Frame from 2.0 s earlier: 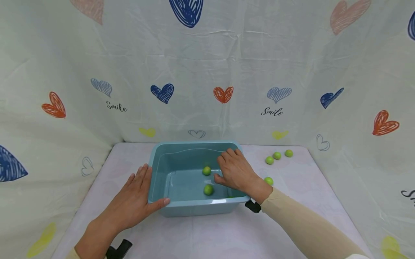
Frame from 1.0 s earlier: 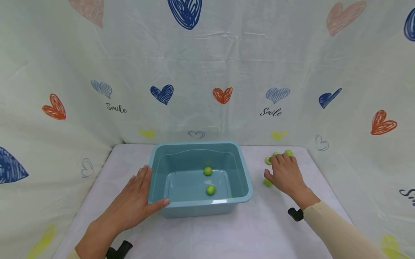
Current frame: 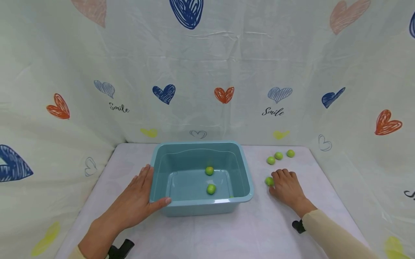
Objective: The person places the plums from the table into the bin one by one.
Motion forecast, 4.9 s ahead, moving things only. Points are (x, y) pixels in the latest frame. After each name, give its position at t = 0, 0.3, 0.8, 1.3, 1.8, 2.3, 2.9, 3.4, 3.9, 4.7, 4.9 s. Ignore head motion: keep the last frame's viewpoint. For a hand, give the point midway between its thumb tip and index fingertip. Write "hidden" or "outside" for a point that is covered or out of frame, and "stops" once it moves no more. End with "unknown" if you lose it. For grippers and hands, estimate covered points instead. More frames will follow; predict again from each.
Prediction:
green plum: (269, 181) (270, 181) (270, 181) (272, 182) (273, 179) (275, 169) (256, 150) (227, 162) (220, 170) stops
right hand: (273, 183) (272, 184) (273, 185) (274, 185) (276, 183) (278, 172) (258, 153) (228, 165) (222, 173) stops

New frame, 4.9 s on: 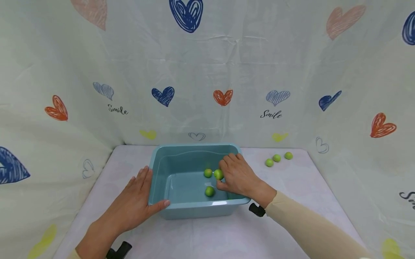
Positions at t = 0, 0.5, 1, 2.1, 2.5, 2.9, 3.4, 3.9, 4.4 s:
right hand: (220, 177) (220, 178) (219, 177) (239, 155) (278, 158) (272, 163) (271, 166) (271, 165) (268, 163)

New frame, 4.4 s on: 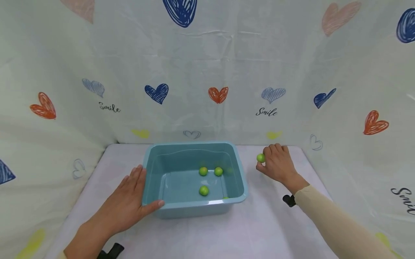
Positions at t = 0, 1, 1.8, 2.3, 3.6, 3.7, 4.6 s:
green plum: (261, 158) (221, 163) (212, 174) (212, 174) (224, 194) stops
right hand: (263, 161) (222, 167) (213, 176) stops

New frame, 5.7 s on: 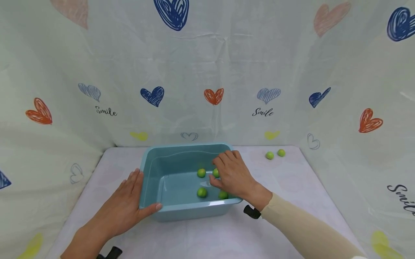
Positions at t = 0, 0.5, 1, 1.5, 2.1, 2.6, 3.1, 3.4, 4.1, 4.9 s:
green plum: (281, 153) (281, 153) (281, 153) (281, 153) (279, 151) (279, 154) (277, 166) (275, 164) (262, 160) (227, 154)
right hand: (212, 170) (252, 146) (280, 144) (287, 147) (284, 154) (284, 158) (280, 169) (277, 167) (264, 161) (229, 156)

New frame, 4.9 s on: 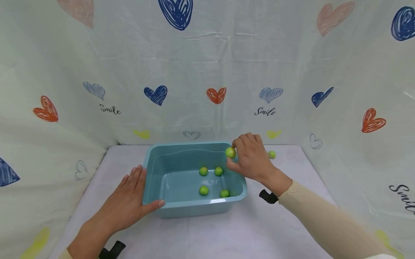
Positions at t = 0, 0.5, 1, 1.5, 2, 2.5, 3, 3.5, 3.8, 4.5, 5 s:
green plum: (230, 153) (212, 167) (211, 172) (211, 172) (211, 171) (211, 171) (211, 171) (215, 176) (217, 178) (222, 185) (222, 185)
right hand: (231, 154) (213, 169) (211, 174) (212, 175) (212, 174) (212, 174) (211, 173) (211, 173) (211, 174) (213, 167) (247, 141)

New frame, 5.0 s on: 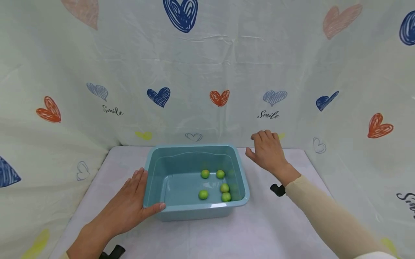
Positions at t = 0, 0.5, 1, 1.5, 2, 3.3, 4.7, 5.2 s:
green plum: (274, 159) (274, 159) (273, 157) (271, 159) (267, 161) (249, 151) (207, 175) (207, 175)
right hand: (250, 144) (276, 149) (277, 158) (275, 164) (271, 165) (252, 153) (209, 177) (208, 177)

